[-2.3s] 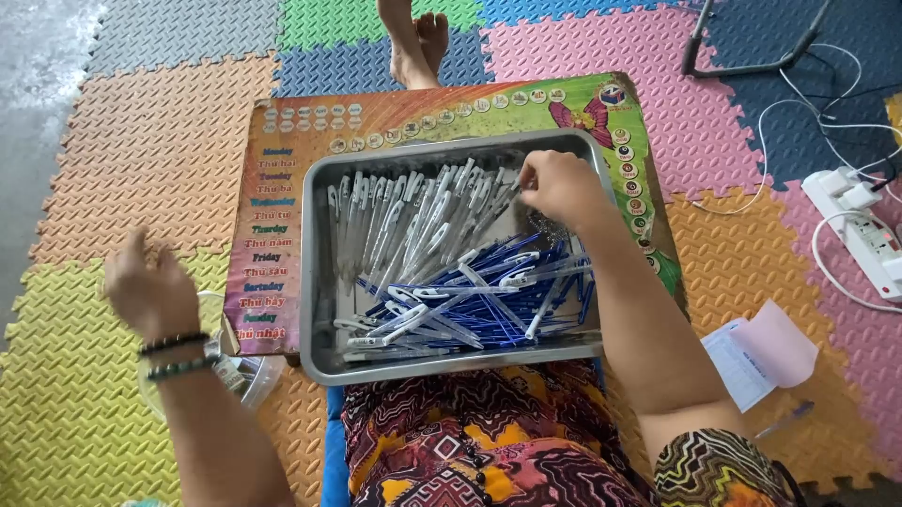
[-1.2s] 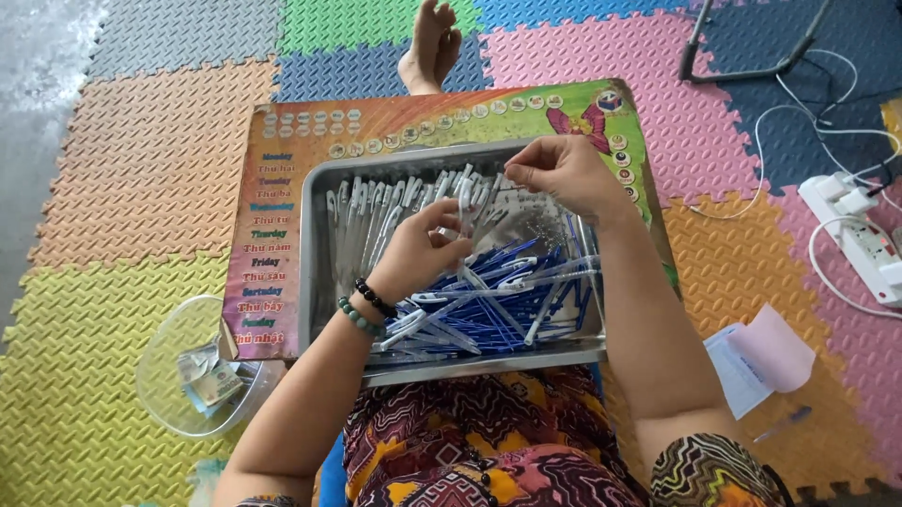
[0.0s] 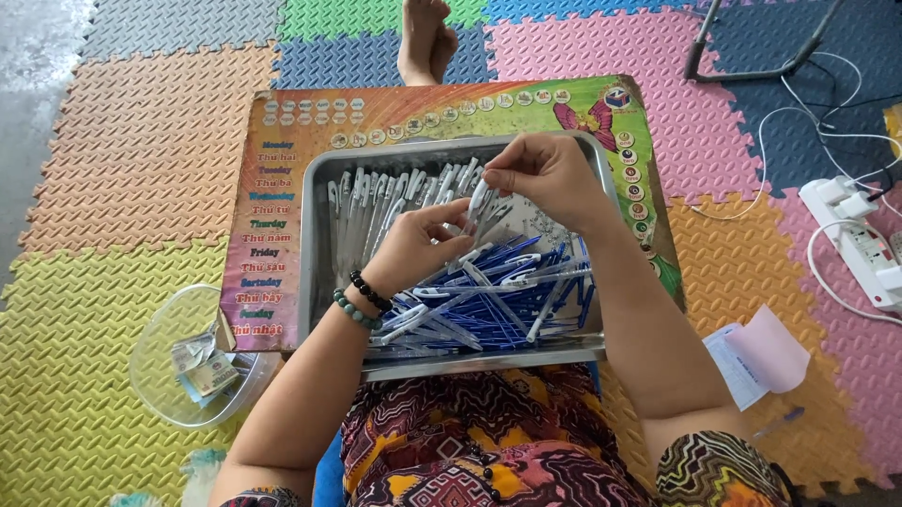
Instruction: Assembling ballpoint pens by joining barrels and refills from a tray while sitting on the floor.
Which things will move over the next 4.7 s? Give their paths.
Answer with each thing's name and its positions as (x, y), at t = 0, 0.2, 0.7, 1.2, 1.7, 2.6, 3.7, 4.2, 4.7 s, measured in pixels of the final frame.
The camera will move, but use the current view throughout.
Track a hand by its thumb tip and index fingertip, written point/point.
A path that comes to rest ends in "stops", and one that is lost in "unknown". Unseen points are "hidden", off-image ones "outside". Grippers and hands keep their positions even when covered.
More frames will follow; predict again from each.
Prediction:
clear pen barrel with white clip: (471, 218) (470, 214) (461, 202) (441, 182) (432, 178) (473, 220) (461, 214) (445, 202) (446, 211)
left hand: (470, 245)/(471, 196) (468, 244)/(471, 196) (463, 228)/(460, 189) (449, 209)/(440, 170) (445, 201)/(434, 165) (474, 244)/(487, 218) (466, 229)/(466, 188) (450, 203)/(453, 183) (453, 209)/(450, 175)
right hand: (482, 177)/(492, 168) (514, 183)/(502, 167) (574, 215)/(570, 216) (481, 343)/(461, 304) (482, 281)/(458, 265) (542, 90)/(540, 80) (523, 306)/(522, 297) (492, 179)/(474, 140) (477, 172)/(467, 148)

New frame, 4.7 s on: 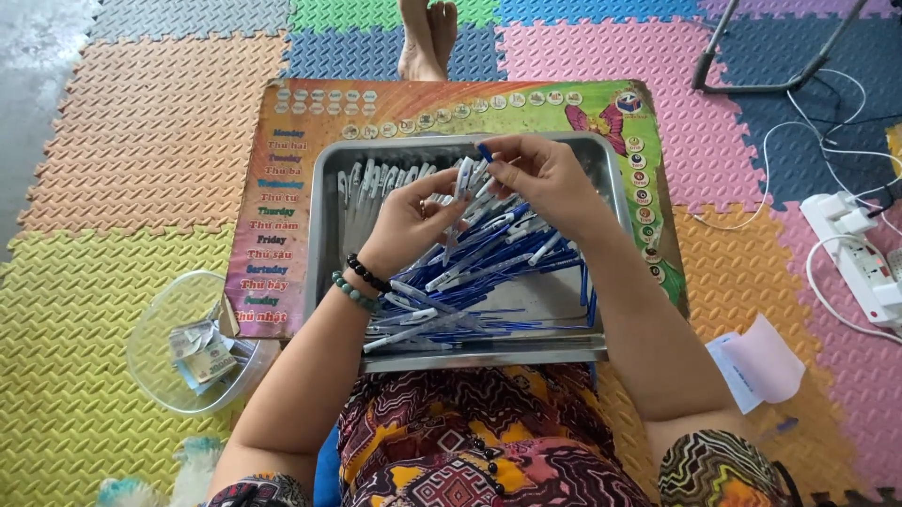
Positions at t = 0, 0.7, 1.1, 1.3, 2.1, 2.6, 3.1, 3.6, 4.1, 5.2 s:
clear pen barrel with white clip: (458, 206) (465, 214) (469, 203) (468, 199) (460, 190) (453, 182) (176, 226) hidden hidden hidden
clear pen barrel with white clip: hidden hidden hidden hidden hidden hidden (555, 240) (567, 286) (556, 292) (556, 292)
left hand: (466, 204)/(464, 171) (469, 218)/(470, 178) (469, 216)/(474, 190) (467, 210)/(471, 187) (459, 203)/(461, 172) (449, 196)/(454, 166) (186, 239)/(178, 230) (205, 338)/(196, 324) (434, 292)/(434, 271) (474, 229)/(476, 204)
right hand: (492, 168)/(483, 144) (485, 148)/(501, 117) (493, 147)/(505, 133) (498, 144)/(502, 133) (487, 158)/(481, 155) (492, 153)/(487, 139) (557, 232)/(546, 218) (567, 306)/(558, 286) (543, 216)/(548, 211) (507, 189)/(508, 174)

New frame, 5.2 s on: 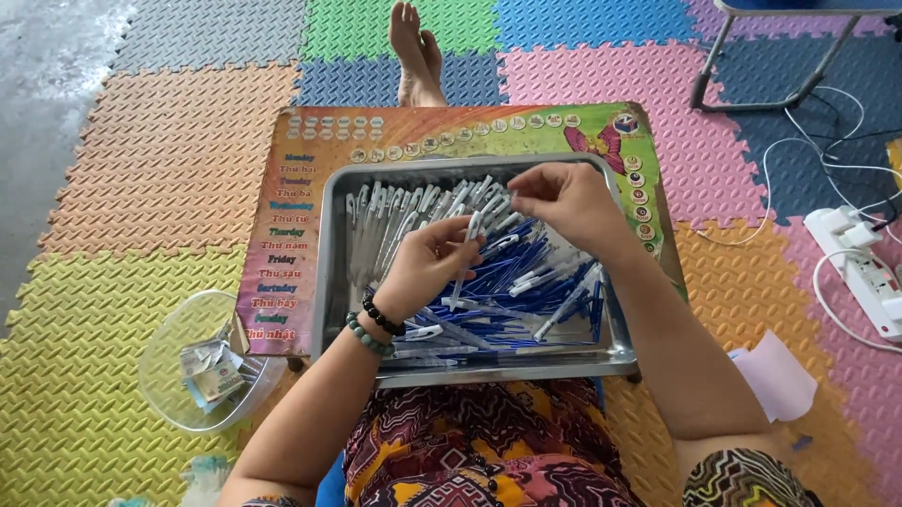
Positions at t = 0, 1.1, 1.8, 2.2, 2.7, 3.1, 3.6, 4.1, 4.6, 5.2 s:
clear pen barrel with white clip: (465, 258) (459, 243) (469, 251) (469, 249) (440, 239) (445, 239) (444, 253) (470, 260) (463, 238) (435, 225)
blue ink refill: hidden hidden hidden hidden hidden (487, 239) (496, 178) (516, 202) hidden hidden
left hand: (477, 246)/(478, 221) (472, 228)/(466, 208) (484, 239)/(479, 215) (482, 245)/(479, 218) (446, 223)/(436, 182) (454, 226)/(453, 187) (452, 243)/(463, 209) (484, 257)/(495, 223) (467, 230)/(465, 195) (438, 214)/(429, 180)
right hand: (509, 207)/(509, 192) (473, 223)/(480, 216) (498, 189)/(503, 183) (486, 206)/(487, 198) (499, 284)/(503, 271) (506, 231)/(505, 226) (533, 131)/(527, 131) (539, 159)/(536, 161) (491, 208)/(487, 189) (521, 251)/(517, 253)

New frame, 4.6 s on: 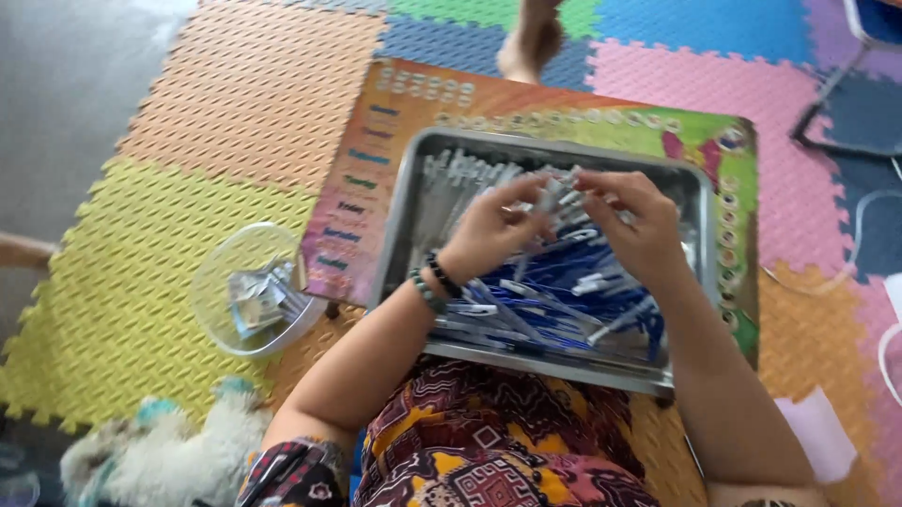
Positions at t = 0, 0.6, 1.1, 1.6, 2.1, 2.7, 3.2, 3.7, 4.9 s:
clear pen barrel with white clip: (538, 221) (515, 202) (527, 224) (540, 243) (544, 253) (545, 251) (544, 252) (545, 253) hidden
left hand: (546, 214)/(551, 177) (523, 190)/(519, 153) (538, 213)/(542, 181) (548, 240)/(561, 206) (556, 247)/(568, 212) (554, 242)/(568, 208) (554, 242)/(565, 209) (555, 241)/(568, 213) (509, 237)/(521, 210)
right hand: (578, 195)/(579, 175) (586, 247)/(582, 248) (582, 230)/(578, 227) (582, 205)/(581, 197) (596, 187)/(592, 170) (590, 193)/(583, 181) (579, 199)/(571, 195) (576, 201)/(570, 189) (614, 229)/(611, 223)

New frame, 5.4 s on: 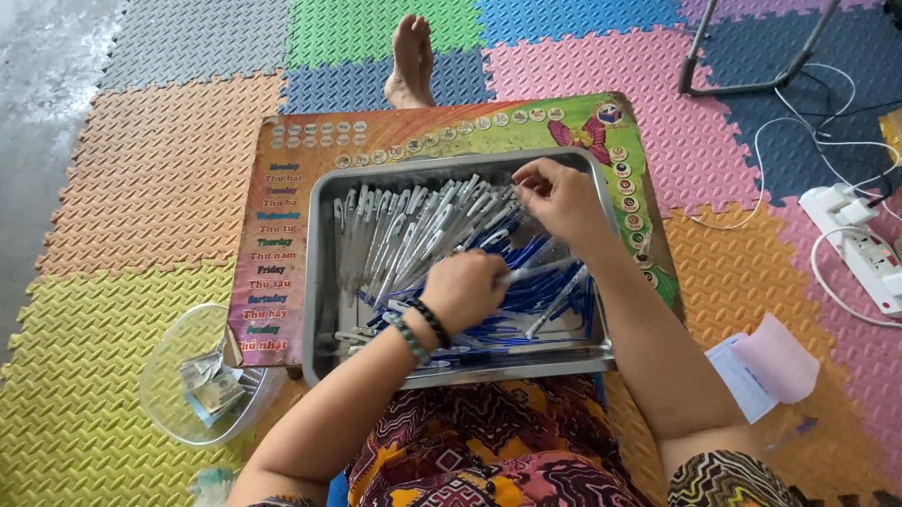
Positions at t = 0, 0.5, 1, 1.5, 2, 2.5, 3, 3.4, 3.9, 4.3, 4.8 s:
clear pen barrel with white clip: (533, 272) (470, 252) (463, 253) (431, 228) (445, 242) (450, 250) (463, 263) (450, 244) (448, 241) (462, 251) (472, 260)
blue ink refill: hidden hidden hidden hidden (507, 166) (496, 197) (485, 216) hidden hidden hidden hidden
left hand: (505, 289)/(504, 281) (474, 217)/(483, 206) (474, 218)/(482, 208) (430, 194)/(429, 162) (450, 211)/(459, 191) (462, 225)/(472, 203) (475, 238)/(486, 214) (448, 205)/(454, 176) (447, 207)/(454, 178) (465, 222)/(474, 204) (477, 233)/(489, 217)
right hand: (516, 194)/(514, 180) (488, 188)/(492, 181) (475, 208)/(482, 200) (502, 280)/(502, 272) (538, 157)/(532, 155) (517, 177)/(517, 178) (479, 201)/(482, 196) (489, 272)/(490, 264) (503, 274)/(503, 269) (504, 199)/(506, 151) (499, 195)/(509, 164)

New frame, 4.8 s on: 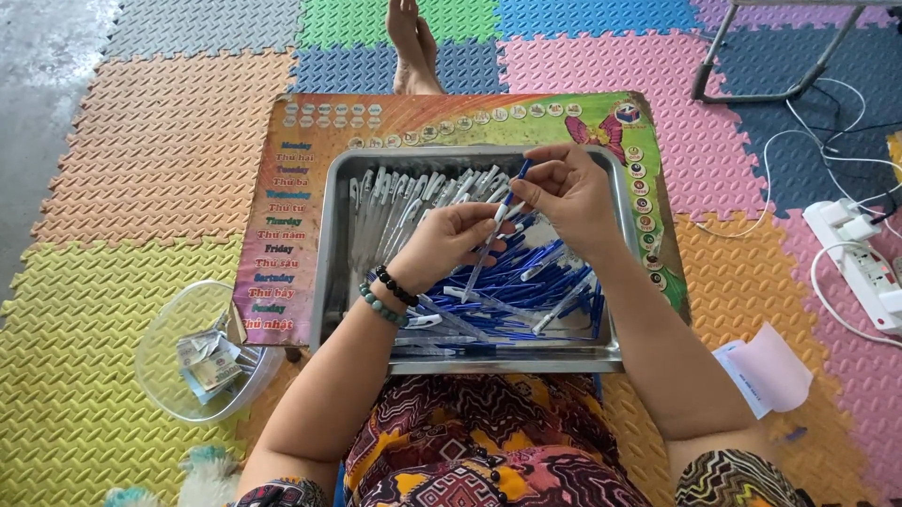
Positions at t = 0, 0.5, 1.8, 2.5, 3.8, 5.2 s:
clear pen barrel with white clip: (485, 251) (486, 249) (239, 212) hidden hidden hidden
blue pen plunger: (517, 180) (509, 197) hidden hidden hidden hidden
left hand: (492, 223)/(504, 209) (492, 223)/(504, 210) (246, 211)/(228, 179) (398, 217)/(407, 209) (483, 223)/(490, 203) (484, 223)/(495, 204)
right hand: (517, 186)/(529, 156) (512, 186)/(514, 172) (549, 198)/(546, 196) (549, 222)/(548, 224) (529, 212)/(520, 188) (498, 203)/(497, 197)

